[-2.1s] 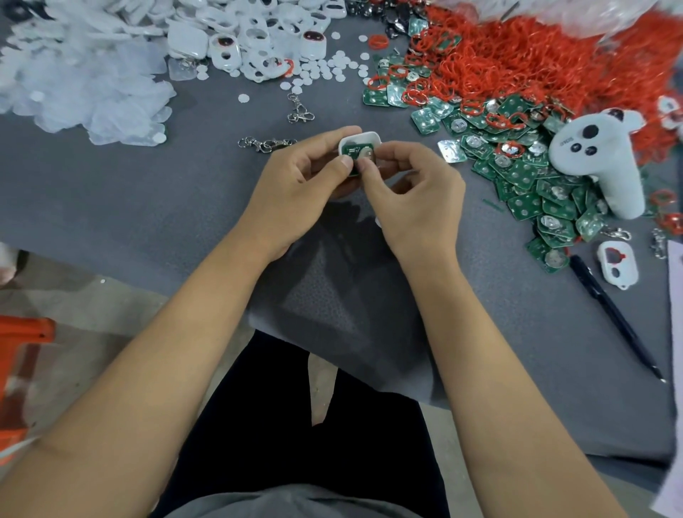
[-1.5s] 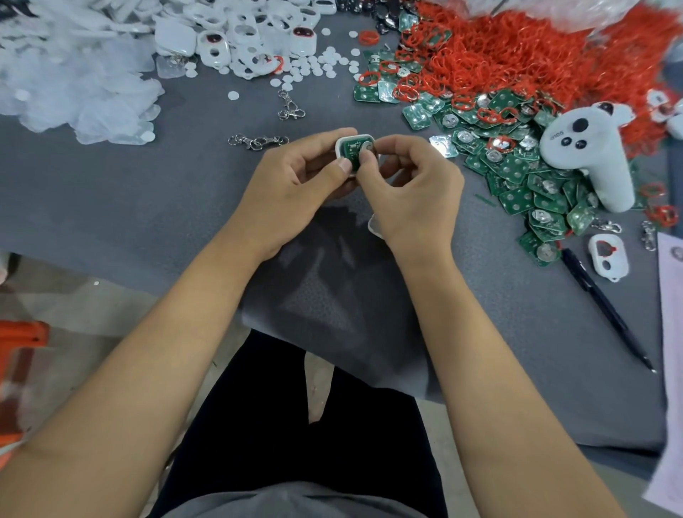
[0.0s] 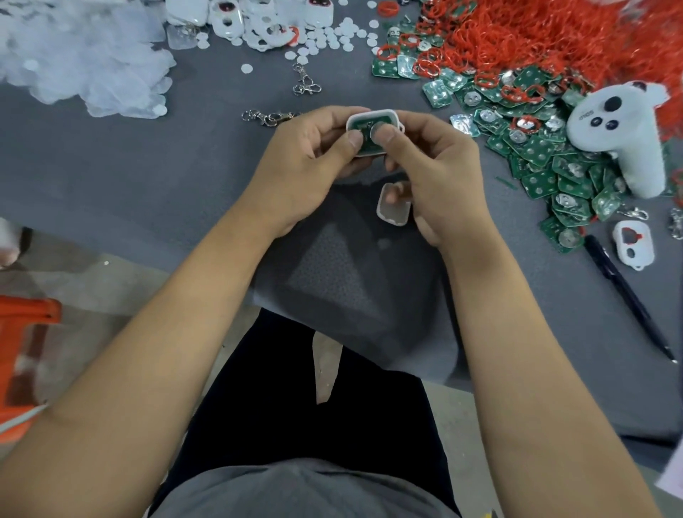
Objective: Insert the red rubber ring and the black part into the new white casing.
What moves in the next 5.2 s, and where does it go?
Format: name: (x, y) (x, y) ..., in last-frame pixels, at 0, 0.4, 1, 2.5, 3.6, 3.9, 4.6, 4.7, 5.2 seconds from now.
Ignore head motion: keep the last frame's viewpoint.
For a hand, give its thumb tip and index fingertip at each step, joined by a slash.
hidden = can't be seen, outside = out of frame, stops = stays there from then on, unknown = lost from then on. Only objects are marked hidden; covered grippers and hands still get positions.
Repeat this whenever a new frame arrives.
white casing with red ring and black window: (372, 131) (376, 129) (346, 122) (391, 82) (395, 96) (400, 96) stops
green circuit board with coin cell: (371, 133) (375, 130) (347, 124) (410, 66) (406, 88) stops
left hand: (352, 142)/(367, 122) (361, 152)/(366, 117) (343, 100)/(342, 115) (361, 69)/(396, 80) (381, 110)/(402, 85) (382, 107)/(401, 85) stops
right hand: (384, 135)/(380, 129) (392, 132)/(390, 126) (362, 201)/(402, 185) (408, 71)/(423, 75) (418, 83)/(419, 69) (420, 85)/(424, 74) stops

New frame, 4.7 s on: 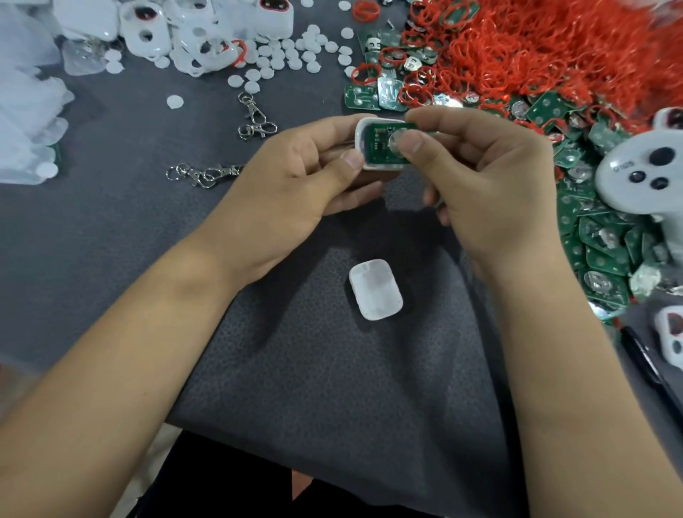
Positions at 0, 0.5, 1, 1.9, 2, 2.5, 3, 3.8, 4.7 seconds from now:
white casing with red ring and black window: (382, 143) (383, 141) (383, 140) (382, 139) (384, 138) (388, 138) (390, 142) (377, 142) (339, 141)
green circuit board with coin cell: (391, 143) (389, 141) (384, 141) (383, 141) (384, 140) (389, 141) (391, 144) (377, 144) (337, 141)
left hand: (357, 160)/(385, 130) (361, 159)/(388, 127) (358, 160)/(388, 126) (357, 162)/(382, 129) (357, 161)/(382, 128) (360, 165)/(385, 126) (361, 167)/(386, 128) (361, 153)/(378, 130) (350, 140)/(366, 122)
right hand: (411, 141)/(415, 124) (410, 137)/(414, 122) (403, 135)/(409, 132) (393, 132)/(401, 137) (395, 134)/(403, 139) (403, 132)/(410, 144) (403, 137)/(413, 150) (399, 133)/(404, 148) (375, 201)/(393, 222)

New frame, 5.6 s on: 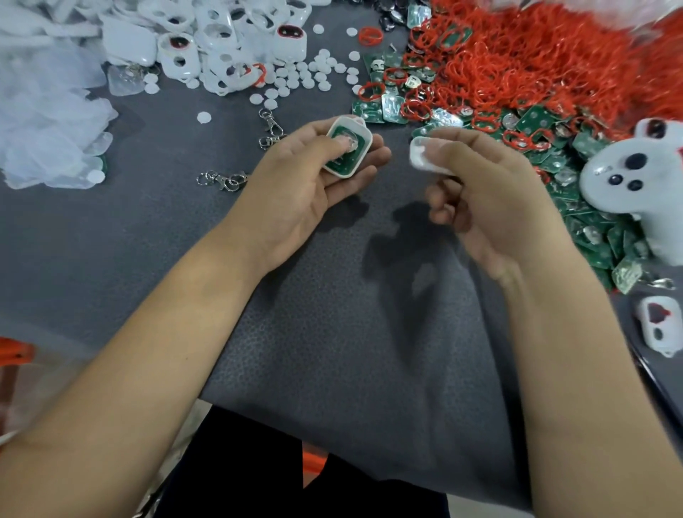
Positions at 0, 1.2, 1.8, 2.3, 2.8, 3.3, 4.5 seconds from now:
white casing with red ring and black window: (346, 146) (346, 148) (346, 148) (345, 147) (354, 155) (364, 160) (360, 158)
green circuit board with coin cell: (345, 150) (345, 151) (345, 150) (345, 151) (353, 157) (363, 162) (359, 160)
white plastic back cover: (432, 155) (416, 121) (406, 118) (407, 128) (390, 144) (410, 122) (409, 114)
left hand: (343, 145)/(362, 128) (335, 146)/(365, 127) (335, 145)/(364, 127) (334, 143)/(363, 128) (330, 135)/(377, 136) (342, 142)/(387, 143) (335, 141)/(379, 144)
right hand: (429, 151)/(427, 143) (402, 151)/(419, 93) (386, 144)/(425, 94) (415, 117)/(416, 128) (411, 140)/(408, 122) (426, 126)/(416, 127) (437, 121)/(425, 114)

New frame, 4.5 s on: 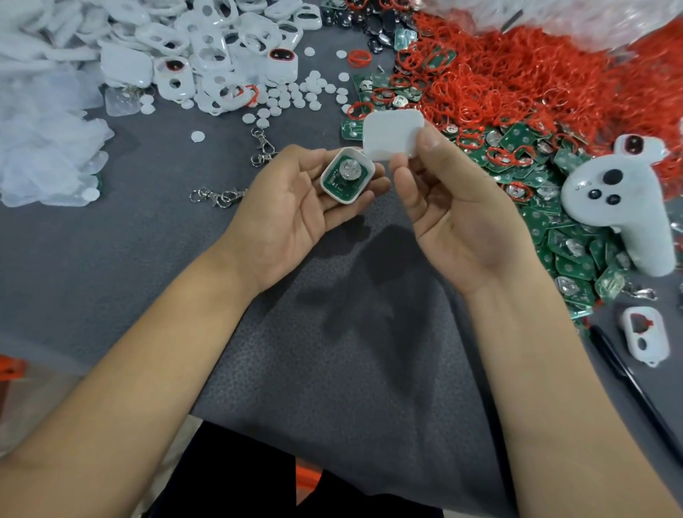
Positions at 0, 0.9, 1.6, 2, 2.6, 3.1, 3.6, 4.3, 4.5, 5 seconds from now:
white casing with red ring and black window: (348, 175) (356, 190) (357, 190) (354, 170) (358, 170) (364, 173) (363, 174) (354, 172) (350, 179) (364, 167)
green circuit board with coin cell: (347, 177) (352, 194) hidden hidden hidden hidden hidden hidden hidden hidden
white plastic back cover: (393, 135) (370, 169) (360, 185) (355, 167) (359, 168) (364, 171) (363, 172) hidden hidden hidden
left hand: (324, 159)/(367, 162) (328, 154)/(379, 169) (341, 165)/(382, 179) (343, 163)/(366, 154) (338, 153)/(345, 151) (347, 156)/(359, 152) (351, 157)/(358, 162) (335, 152)/(342, 144) (340, 160)/(325, 137) (366, 181)/(352, 167)
right hand: (420, 141)/(408, 134) (388, 159)/(384, 146) (372, 176)/(373, 162) (371, 159)/(394, 165) (364, 175)/(359, 173) (377, 169)/(368, 167) (379, 166)/(368, 158) (390, 177)/(360, 157) (364, 181)/(356, 160) (374, 174)/(365, 148)

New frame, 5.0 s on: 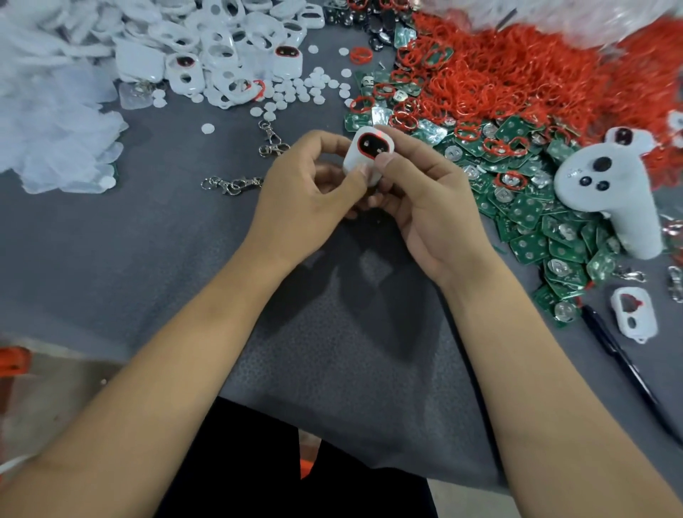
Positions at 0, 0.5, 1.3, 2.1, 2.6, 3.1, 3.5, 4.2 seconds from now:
white casing with red ring and black window: (367, 155) (374, 157) (361, 154) (358, 149) (360, 166) (382, 157) (364, 165) (378, 167)
left hand: (369, 167)/(356, 155) (357, 149)/(365, 149) (346, 148)/(353, 151) (345, 148)/(352, 148) (348, 159)/(356, 154) (356, 157)/(367, 143) (351, 154)/(358, 152) (363, 160)/(369, 153)
right hand: (377, 162)/(368, 138) (383, 160)/(372, 140) (379, 164)/(364, 146) (367, 166)/(360, 163) (370, 163)/(359, 160) (384, 152)/(374, 150) (374, 157)/(360, 153) (385, 156)/(372, 155)

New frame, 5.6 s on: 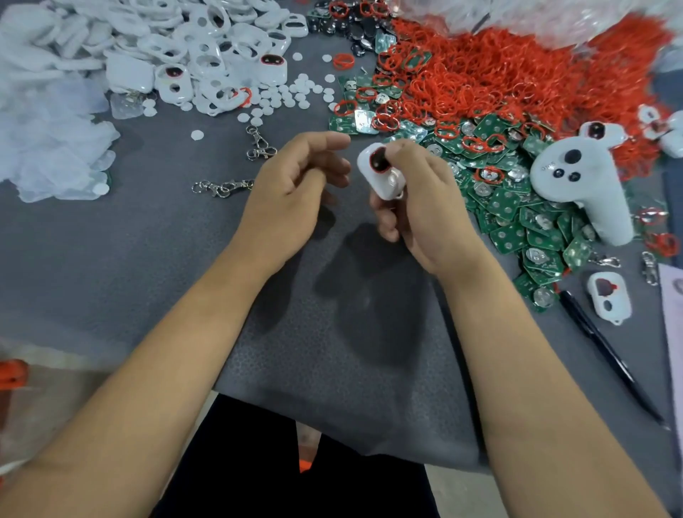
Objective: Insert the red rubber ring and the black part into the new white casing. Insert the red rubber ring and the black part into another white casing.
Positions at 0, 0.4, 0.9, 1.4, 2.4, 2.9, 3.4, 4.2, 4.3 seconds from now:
white casing with red ring and black window: (381, 171) (638, 30) outside hidden hidden hidden hidden hidden hidden
translucent plastic film piece: hidden hidden hidden hidden hidden (102, 170) (104, 94) (150, 91) (151, 93)
left hand: (316, 176)/(344, 143) (322, 177)/(347, 158) (303, 194)/(302, 164) (145, 186)/(122, 137) (62, 154)/(68, 150) (77, 156)/(86, 189) (123, 75)/(124, 108) (157, 80)/(147, 90) (156, 81)/(144, 87)
right hand: (384, 156)/(372, 174) (539, 97)/(510, 98) (324, 161)/(320, 188) (174, 172)/(191, 183) (131, 142)/(124, 123) (224, 117)/(214, 102) (227, 104)/(224, 85) (208, 103)/(202, 99) (209, 103)/(202, 98)

